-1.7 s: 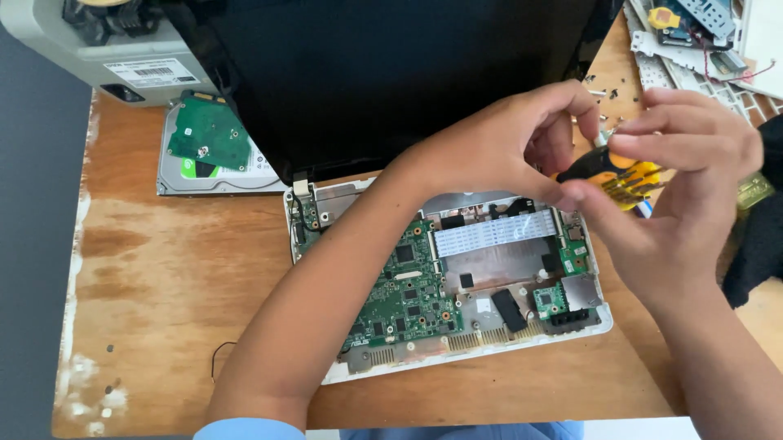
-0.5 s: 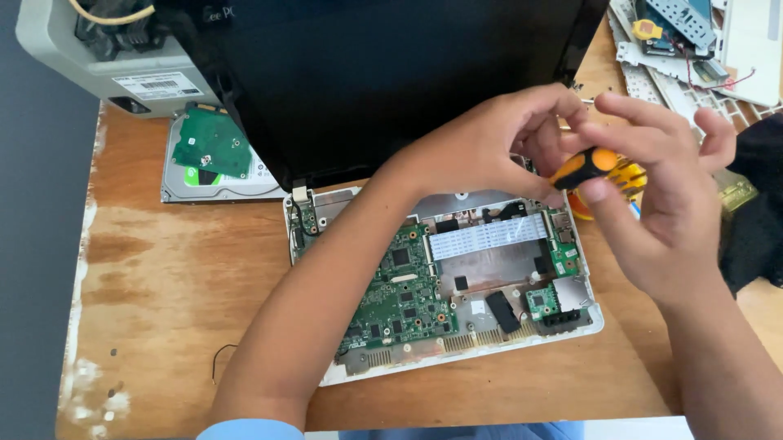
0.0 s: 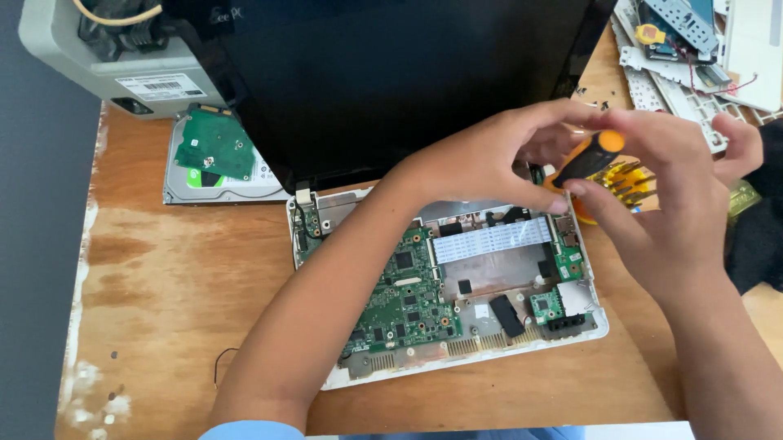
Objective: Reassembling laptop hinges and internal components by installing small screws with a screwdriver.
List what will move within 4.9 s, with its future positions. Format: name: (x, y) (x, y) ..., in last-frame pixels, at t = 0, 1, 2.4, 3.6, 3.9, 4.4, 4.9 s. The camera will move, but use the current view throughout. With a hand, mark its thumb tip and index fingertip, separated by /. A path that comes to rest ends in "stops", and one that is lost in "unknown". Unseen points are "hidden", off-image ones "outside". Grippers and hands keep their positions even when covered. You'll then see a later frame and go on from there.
orange and black screwdriver: (587, 160) hidden outside (718, 192) (708, 188) (723, 188) (744, 178)
left hand: (573, 215)/(605, 130) (583, 152)/(590, 148) (592, 214)/(638, 159) (584, 196)/(624, 153) (584, 191)/(623, 151) (585, 189)/(613, 167) (586, 194)/(598, 186)

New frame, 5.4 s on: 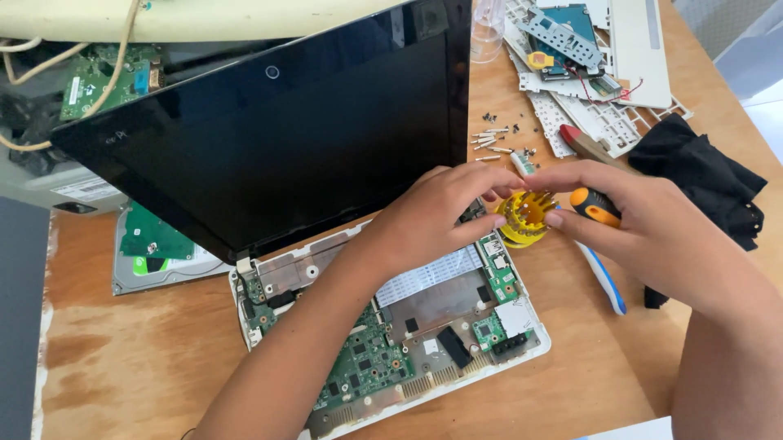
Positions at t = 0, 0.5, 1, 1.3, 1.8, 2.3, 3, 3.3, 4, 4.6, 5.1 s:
orange and black screwdriver: (596, 208) (616, 191) (607, 204) (618, 204) (673, 175) (601, 161) (615, 149) (639, 151) (518, 195) (519, 188) (511, 184)
small metal screwdriver bit: hidden hidden hidden (540, 205) (492, 150) (488, 142) (506, 163) (524, 176) hidden hidden hidden
left hand: (501, 224)/(519, 186) (502, 224)/(519, 198) (498, 206)/(520, 193) (533, 216)/(547, 182) (501, 164)/(498, 148) (483, 146)/(477, 131) (503, 174)/(493, 164) (516, 202)/(514, 164) (476, 155)/(502, 143) stops
right hand: (549, 214)/(523, 182) (570, 201)/(562, 167) (561, 211)/(561, 205) (552, 203)/(557, 192) (645, 180)/(661, 158) (602, 181)/(665, 160) (622, 142)/(669, 96) (611, 140)/(700, 79) (486, 208)/(550, 174) (487, 196)/(548, 171) (480, 197)/(536, 169)

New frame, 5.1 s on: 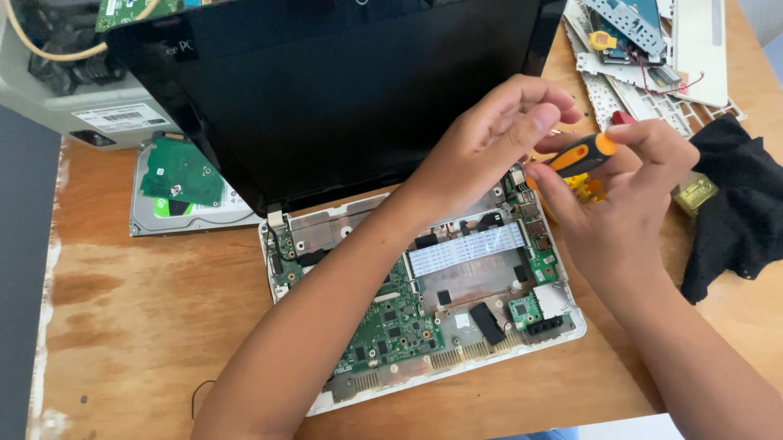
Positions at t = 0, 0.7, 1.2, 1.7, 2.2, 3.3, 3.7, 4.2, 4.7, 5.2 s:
orange and black screwdriver: (575, 158) (554, 154) (551, 143) (554, 149) (549, 157) (550, 157) (552, 161) (561, 144) (563, 150) (542, 170)
left hand: (550, 113)/(571, 113) (542, 110)/(568, 106) (535, 106)/(563, 105) (533, 106)/(564, 114) (531, 105)/(559, 115) (528, 106)/(555, 127) stops
right hand: (534, 170)/(611, 142) (522, 161)/(593, 127) (534, 156)/(581, 119) (529, 160)/(588, 130) (537, 173)/(576, 128) (537, 158)/(566, 128) (544, 167)/(564, 131) (557, 165)/(583, 106) (553, 172)/(586, 107) (529, 184)/(553, 133)

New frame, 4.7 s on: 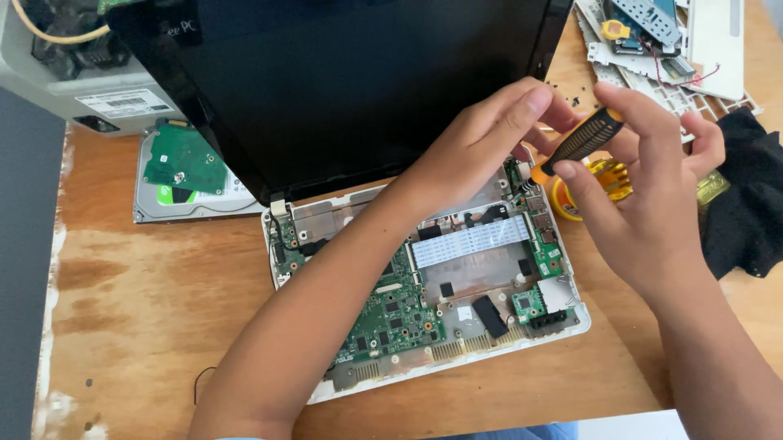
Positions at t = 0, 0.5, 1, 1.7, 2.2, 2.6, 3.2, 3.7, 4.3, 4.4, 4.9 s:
orange and black screwdriver: (579, 143) (556, 164) (547, 170) (728, 123) outside outside outside outside outside outside (669, 185)
small metal screwdriver bit: hidden hidden hidden (586, 149) (598, 130) hidden hidden hidden hidden hidden hidden
left hand: (541, 95)/(568, 122) (541, 95)/(566, 123) (541, 98)/(568, 123) (575, 153)/(588, 146) (583, 139)/(582, 137) (660, 161)/(652, 185) (681, 160)/(665, 167) (655, 153)/(642, 174) (500, 192)/(538, 103) (415, 184)/(381, 89) (277, 182)/(195, 123)
right hand: (567, 166)/(604, 98) (542, 178)/(569, 125) (539, 185)/(568, 140) (696, 119)/outside (768, 109)/outside outside outside outside outside outside unknown

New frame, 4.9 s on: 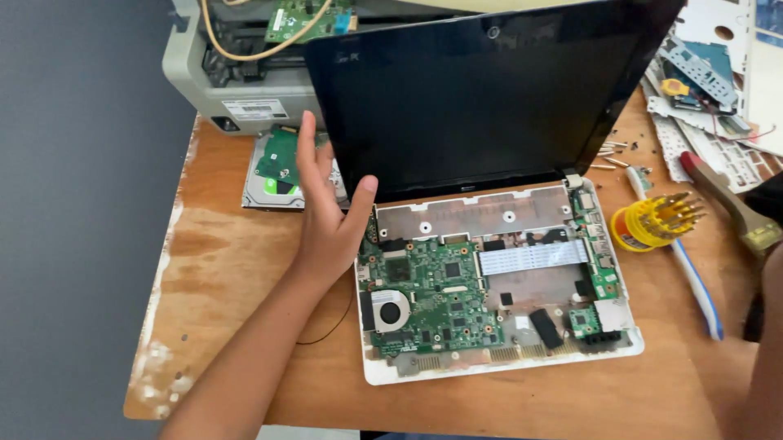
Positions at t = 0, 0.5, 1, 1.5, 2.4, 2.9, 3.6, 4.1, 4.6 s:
orange and black screwdriver: (710, 228) (590, 258) (501, 280) (516, 272) (724, 221) (679, 208) (681, 201) (688, 193) (709, 197)
yellow screwdriver bit holder: (652, 222) (652, 222) (652, 222) (652, 222) (652, 222) (628, 222) (641, 202) (654, 196) (654, 191)
left hand: (370, 178)/(315, 122) (349, 155)/(358, 133) (345, 154)/(345, 129) (403, 229)/(423, 220) (438, 275)/(461, 242) (437, 270)/(455, 237) stops

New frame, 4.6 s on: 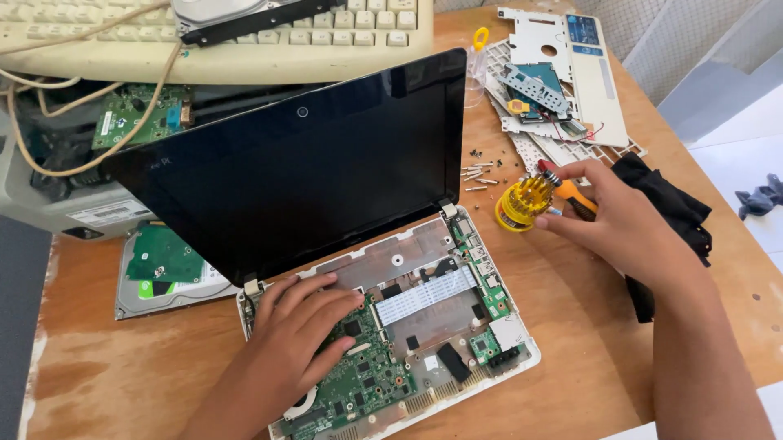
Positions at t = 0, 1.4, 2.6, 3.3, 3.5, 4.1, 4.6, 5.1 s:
orange and black screwdriver: (573, 193) (471, 186) (474, 166) (465, 147) (496, 109) (490, 213) (439, 230) (429, 262)
flat metal screwdriver bit: hidden hidden (352, 144) (357, 153) (363, 127) (425, 259) (396, 283) (378, 301)
left hand: (351, 341)/(361, 300) (351, 347)/(363, 308) (284, 157)/(305, 146) (248, 229)/(276, 200) (247, 266)/(223, 219) (323, 320)/(329, 323) (333, 339)/(342, 328) (332, 340)/(343, 326)
right hand: (540, 220)/(556, 183) (482, 194)/(485, 178) (451, 183)/(445, 162) (493, 169)/(505, 80) (530, 137)/(529, 47) (492, 227)/(488, 174) (440, 238)/(438, 218) (414, 283)/(418, 258)

